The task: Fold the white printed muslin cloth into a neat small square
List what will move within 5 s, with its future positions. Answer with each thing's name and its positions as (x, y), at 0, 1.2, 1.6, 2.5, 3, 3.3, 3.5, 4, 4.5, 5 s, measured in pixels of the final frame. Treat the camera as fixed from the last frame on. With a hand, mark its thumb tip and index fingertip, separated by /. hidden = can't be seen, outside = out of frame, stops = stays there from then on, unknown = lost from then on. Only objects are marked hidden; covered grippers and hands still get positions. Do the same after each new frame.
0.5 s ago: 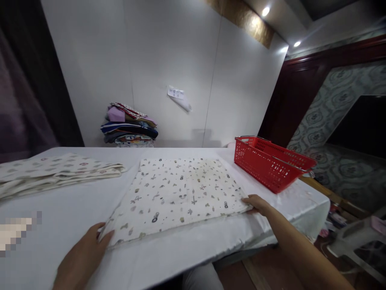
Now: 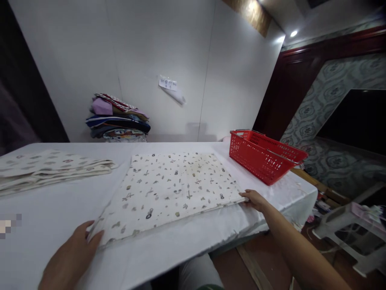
white printed muslin cloth: (174, 188) (175, 187) (174, 189) (173, 194) (165, 194) (160, 198) (153, 202) (161, 206) (156, 196) (150, 194)
right hand: (237, 195)/(242, 195) (230, 183)/(234, 185) (229, 172)/(226, 179) (212, 154)/(211, 156) (191, 138)/(190, 135) (156, 143)/(155, 138) (141, 155)/(140, 149) (134, 161)/(136, 154) (138, 184)/(134, 180) (173, 201)/(171, 192)

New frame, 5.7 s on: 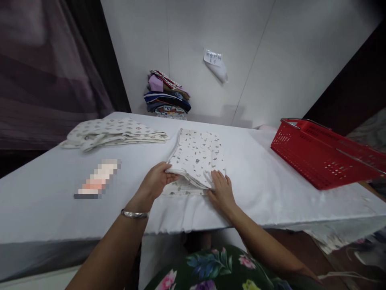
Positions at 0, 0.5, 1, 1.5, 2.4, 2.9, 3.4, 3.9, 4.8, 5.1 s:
white printed muslin cloth: (198, 160) (198, 162) (198, 164) (203, 166) (206, 174) (206, 174) (206, 174) (204, 171) (205, 163) (207, 160)
left hand: (172, 166)/(175, 165) (166, 178)/(165, 180) (168, 183)/(163, 185) (178, 193)/(173, 190) (198, 168)/(190, 160) (195, 159)/(188, 152) (183, 142)/(178, 139) (183, 132)/(179, 134) (186, 170)/(178, 166) (192, 180)/(185, 177)
right hand: (211, 190)/(211, 173) (229, 193)/(228, 181) (228, 195)/(222, 185) (240, 196)/(233, 188) (228, 168)/(227, 155) (213, 153)/(215, 145) (214, 140)/(215, 138) (211, 133)/(212, 133) (235, 175)/(235, 169) (233, 174)/(234, 167)

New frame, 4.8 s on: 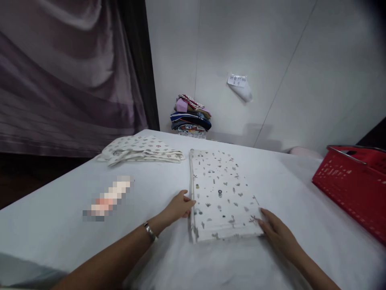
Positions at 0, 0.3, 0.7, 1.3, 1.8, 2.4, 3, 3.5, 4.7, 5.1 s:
white printed muslin cloth: (221, 192) (224, 189) (254, 197) (260, 196) (257, 195) (254, 195) (253, 194) (244, 188) (237, 186) (238, 187)
left hand: (196, 201)/(189, 193) (202, 217)/(195, 209) (273, 277)/(265, 253) (197, 179)/(196, 176) (200, 176)/(200, 176) (194, 176)/(196, 177) (190, 177)/(192, 172) (195, 172)/(191, 169) stops
right hand: (259, 218)/(260, 208) (257, 216)/(259, 204) (301, 197)/(299, 188) (226, 199)/(221, 197) (203, 180)/(201, 176) (202, 179)/(199, 178) (200, 181)/(198, 180) (213, 193)/(210, 188) (312, 258)/(300, 246) (307, 274)/(293, 254)

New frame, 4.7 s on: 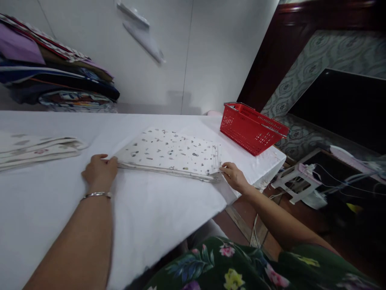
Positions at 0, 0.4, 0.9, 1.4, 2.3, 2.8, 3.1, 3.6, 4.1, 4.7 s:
white printed muslin cloth: (173, 154) (174, 155) (173, 154) (169, 156) (174, 153) (183, 171) (186, 173) (186, 172) (186, 172) (180, 175)
left hand: (116, 159)/(107, 158) (115, 159)/(107, 158) (114, 158)/(106, 157) (109, 160)/(102, 158) (103, 159)/(101, 157) (97, 198)/(98, 196) (98, 206)/(99, 207) (142, 172)/(134, 165) (149, 153)/(139, 147) unknown
right hand: (224, 173)/(218, 171) (223, 182)/(216, 177) (223, 173)/(218, 171) (219, 177)/(214, 173) (225, 172)/(220, 167) (231, 185)/(224, 181) (231, 187)/(224, 183) (202, 178)/(201, 168) (199, 152)/(202, 145) (205, 151)/(205, 149)

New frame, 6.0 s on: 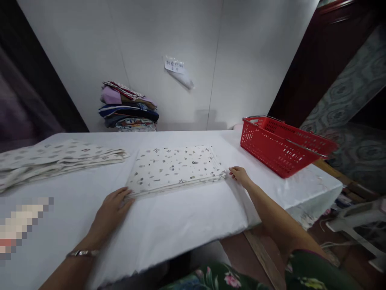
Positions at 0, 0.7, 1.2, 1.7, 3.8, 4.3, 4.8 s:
white printed muslin cloth: (177, 168) (176, 169) (175, 169) (174, 169) (174, 171) (184, 171) (190, 175)
left hand: (131, 199)/(130, 191) (126, 197)/(129, 191) (127, 197)/(129, 192) (127, 197)/(130, 192) (124, 199)/(129, 193) (128, 205)/(135, 197) (129, 216)/(137, 208)
right hand: (230, 168)/(229, 172) (222, 172)/(225, 175) unknown

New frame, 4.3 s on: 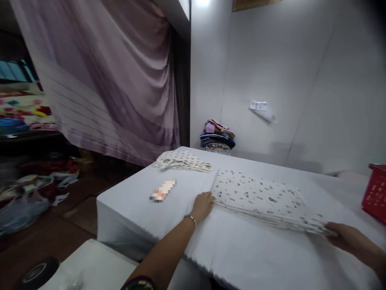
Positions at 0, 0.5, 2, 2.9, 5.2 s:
white printed muslin cloth: (261, 198) (267, 207) (255, 206) (256, 210) (271, 214)
left hand: (211, 203)/(216, 200) (211, 212)/(216, 210) (233, 190)/(229, 182) (228, 172)/(223, 171) (220, 215)/(218, 210)

